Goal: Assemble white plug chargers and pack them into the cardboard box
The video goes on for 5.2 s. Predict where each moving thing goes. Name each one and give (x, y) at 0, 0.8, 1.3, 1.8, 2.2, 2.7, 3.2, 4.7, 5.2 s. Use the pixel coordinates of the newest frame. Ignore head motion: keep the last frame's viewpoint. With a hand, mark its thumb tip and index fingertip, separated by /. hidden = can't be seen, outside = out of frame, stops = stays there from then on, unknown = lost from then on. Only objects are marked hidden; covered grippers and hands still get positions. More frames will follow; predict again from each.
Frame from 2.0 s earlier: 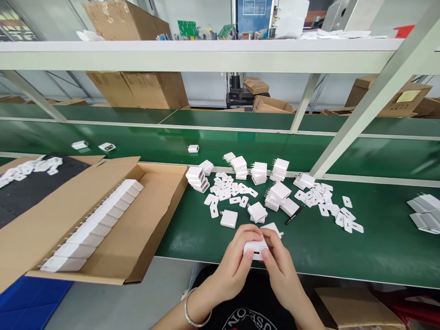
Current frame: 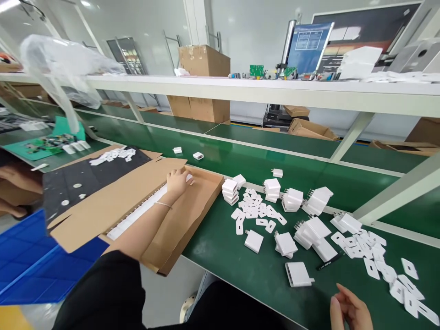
stack of white chargers: (230, 187) (230, 187) (233, 191) (233, 192) (235, 223) (251, 225) (248, 222) stops
white plug charger: (198, 156) (198, 156) (198, 156) (198, 156) (198, 156) (198, 156) (198, 156) (316, 184) (293, 172)
white plug charger: (177, 150) (177, 150) (177, 150) (177, 150) (177, 150) (177, 150) (177, 150) (177, 150) (279, 157)
white plug charger: hidden hidden hidden hidden (231, 196) (231, 196) (230, 197) (232, 208) (232, 208)
left hand: (191, 178)/(190, 176) (186, 182)/(183, 179) (232, 201)/(237, 179) (231, 197)/(245, 186) (219, 237)/(240, 222) (245, 232)/(260, 215) (220, 205)/(234, 186) unknown

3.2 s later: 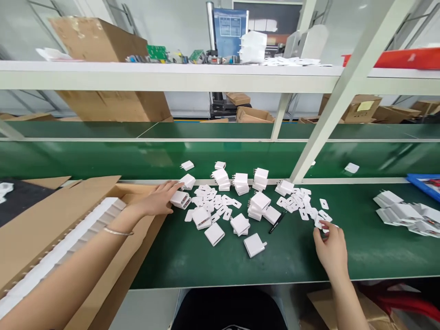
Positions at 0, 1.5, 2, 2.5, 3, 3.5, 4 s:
white plug charger: (220, 165) (258, 162) (241, 157) (247, 145) (237, 212) (238, 215) (238, 215)
white plug charger: (187, 165) (187, 165) (233, 159) (239, 148) (234, 221) (239, 222) (239, 222)
white plug charger: (180, 198) (184, 208) (184, 208) (184, 208) (184, 208) (187, 208) (182, 213)
right hand: (314, 227)/(317, 222) (262, 162)/(264, 157) (248, 161)/(242, 158) (248, 156)/(251, 151) (237, 226)/(245, 217) (279, 222)/(280, 208) (293, 235)/(298, 235)

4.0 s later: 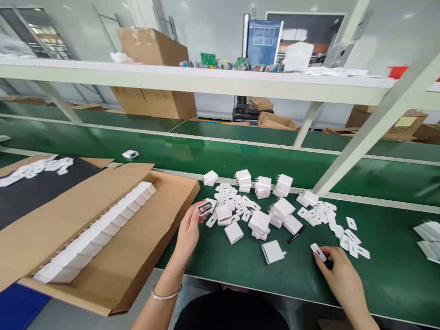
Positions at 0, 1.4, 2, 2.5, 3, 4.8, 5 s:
white plug charger: (206, 208) (230, 258) (228, 259) (227, 261) (227, 262) hidden hidden
white slotted cover plate: (318, 251) (232, 267) (229, 263) (227, 268) (227, 277) hidden hidden
white plug charger: (130, 155) (130, 155) (130, 155) (130, 155) (130, 155) (130, 155) (258, 172)
left hand: (196, 208)/(205, 204) (222, 257)/(235, 251) (218, 252)/(234, 252) (218, 252)/(230, 257) (215, 247)/(229, 247) (238, 167)/(237, 162) (253, 174)/(254, 167)
right hand: (314, 251)/(319, 252) (234, 256)/(230, 245) (234, 249)/(228, 251) (222, 259)/(224, 253) (230, 266)/(228, 248) unknown

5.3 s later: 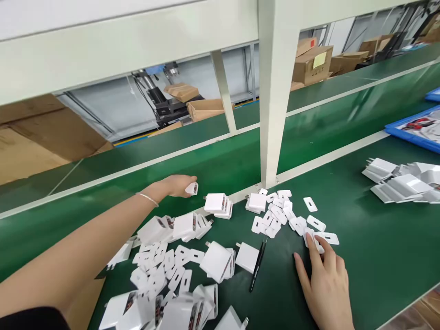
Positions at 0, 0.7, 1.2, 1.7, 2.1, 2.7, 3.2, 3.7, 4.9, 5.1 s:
white plug charger: (192, 189) outside hidden outside outside outside outside outside outside outside
white slotted cover plate: (313, 241) (289, 268) (309, 260) outside outside outside outside outside outside outside
left hand: (190, 196)/(194, 185) outside outside outside outside outside outside outside outside outside
right hand: (298, 252)/(308, 234) (285, 273)/(283, 248) (302, 261)/(305, 255) outside outside outside outside outside outside outside

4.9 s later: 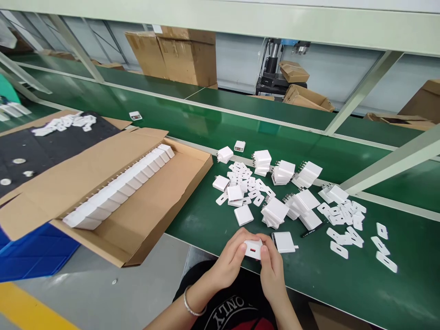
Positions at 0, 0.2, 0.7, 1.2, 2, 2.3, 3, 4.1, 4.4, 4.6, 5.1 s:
white plug charger: (253, 248) (253, 249) (252, 251) (251, 253) (253, 254) (252, 253) (253, 246) (244, 251) (239, 242) (236, 235) (229, 241)
white slotted cover plate: (253, 250) (253, 251) (251, 258) (250, 263) (253, 262) (250, 264) (251, 255) (245, 253) (240, 249) (257, 213) (363, 220)
left hand: (246, 244)/(260, 243) (246, 244)/(261, 240) (250, 255)/(260, 246) (248, 256)/(261, 250) (254, 263)/(261, 249) (246, 260)/(262, 251) (249, 247)/(258, 239) (237, 238)/(250, 248) (229, 231)/(247, 242) (221, 228)/(241, 233) (220, 232)/(234, 233)
right hand: (262, 245)/(253, 240) (264, 245)/(253, 238) (252, 255)/(252, 241) (255, 254)/(251, 242) (254, 258)/(254, 243) (253, 261)/(254, 242) (253, 254)/(260, 232) (250, 258)/(250, 243) (248, 253)/(243, 245) (259, 223)/(253, 222) (353, 210)/(353, 205)

